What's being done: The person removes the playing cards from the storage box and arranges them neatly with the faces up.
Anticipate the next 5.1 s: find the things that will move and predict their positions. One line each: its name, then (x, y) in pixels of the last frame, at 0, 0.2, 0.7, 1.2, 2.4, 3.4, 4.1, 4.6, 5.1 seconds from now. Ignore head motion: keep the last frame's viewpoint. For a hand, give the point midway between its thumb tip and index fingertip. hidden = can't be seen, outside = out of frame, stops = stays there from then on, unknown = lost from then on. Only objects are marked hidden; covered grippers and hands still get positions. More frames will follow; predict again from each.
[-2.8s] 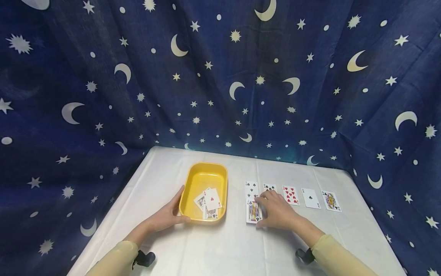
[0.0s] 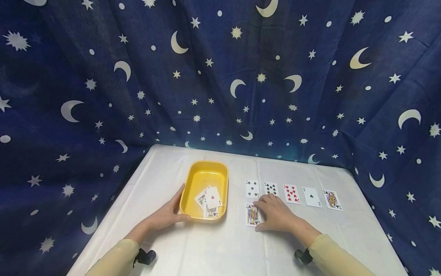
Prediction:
right hand: (256, 218) (256, 218) (256, 217) (253, 204) (213, 195) (210, 205) (211, 200) stops

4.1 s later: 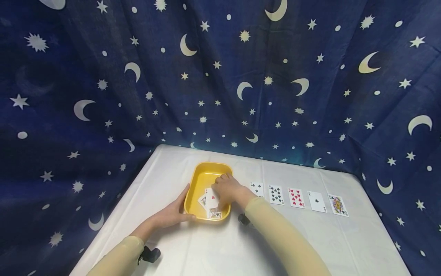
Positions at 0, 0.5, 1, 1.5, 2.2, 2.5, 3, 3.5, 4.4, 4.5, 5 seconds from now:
ace of hearts playing card: (213, 198) (213, 198) (213, 198) (210, 193) (238, 181) (254, 183) (271, 192) (281, 203) (281, 219) stops
right hand: (216, 201) (216, 201) (216, 201) (214, 197) (242, 183) (258, 184) (275, 194) (285, 205) (286, 221) stops

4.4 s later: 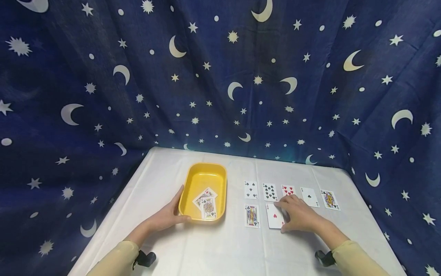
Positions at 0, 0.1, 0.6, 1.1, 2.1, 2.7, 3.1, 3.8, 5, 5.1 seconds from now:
right hand: (280, 218) (280, 219) (279, 220) (279, 221) (279, 221) (267, 206) (240, 198) (212, 204) (208, 207) (208, 207)

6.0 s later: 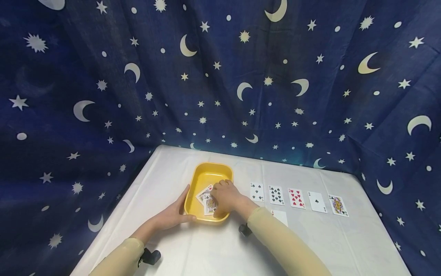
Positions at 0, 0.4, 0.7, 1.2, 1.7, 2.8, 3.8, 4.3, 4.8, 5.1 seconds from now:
queen of spades playing card: (211, 203) (211, 203) (210, 201) (221, 190) (247, 190) (294, 216) (303, 225) stops
right hand: (214, 207) (214, 207) (214, 204) (222, 192) (249, 191) (297, 219) (307, 229) stops

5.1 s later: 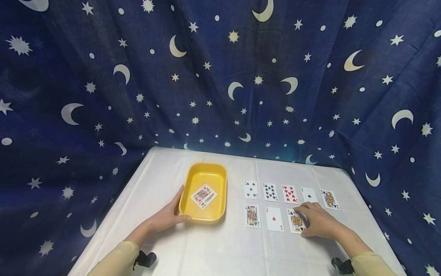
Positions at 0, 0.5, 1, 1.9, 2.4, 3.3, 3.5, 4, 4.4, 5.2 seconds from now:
queen of hearts playing card: (203, 195) (203, 195) (203, 195) (203, 195) (199, 195) (199, 197) (199, 197) (198, 198) (195, 200) (194, 205)
right hand: (300, 226) (300, 225) (284, 204) (205, 200) (200, 205) (202, 202) (202, 202) (201, 201) (200, 202) (198, 206)

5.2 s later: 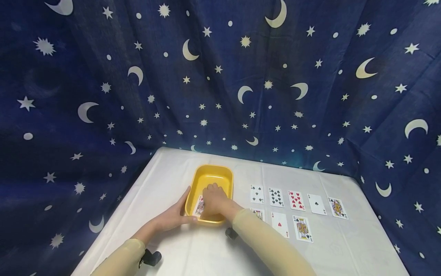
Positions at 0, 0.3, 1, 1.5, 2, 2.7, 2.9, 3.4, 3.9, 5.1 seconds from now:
queen of hearts playing card: (200, 206) (198, 207) (207, 200) (256, 192) (309, 207) (327, 231) (326, 230) (326, 230) (327, 234) (327, 234)
right hand: (204, 208) (201, 208) (206, 203) (255, 194) (308, 208) (328, 233) (327, 234) (326, 232) (293, 204) (212, 204)

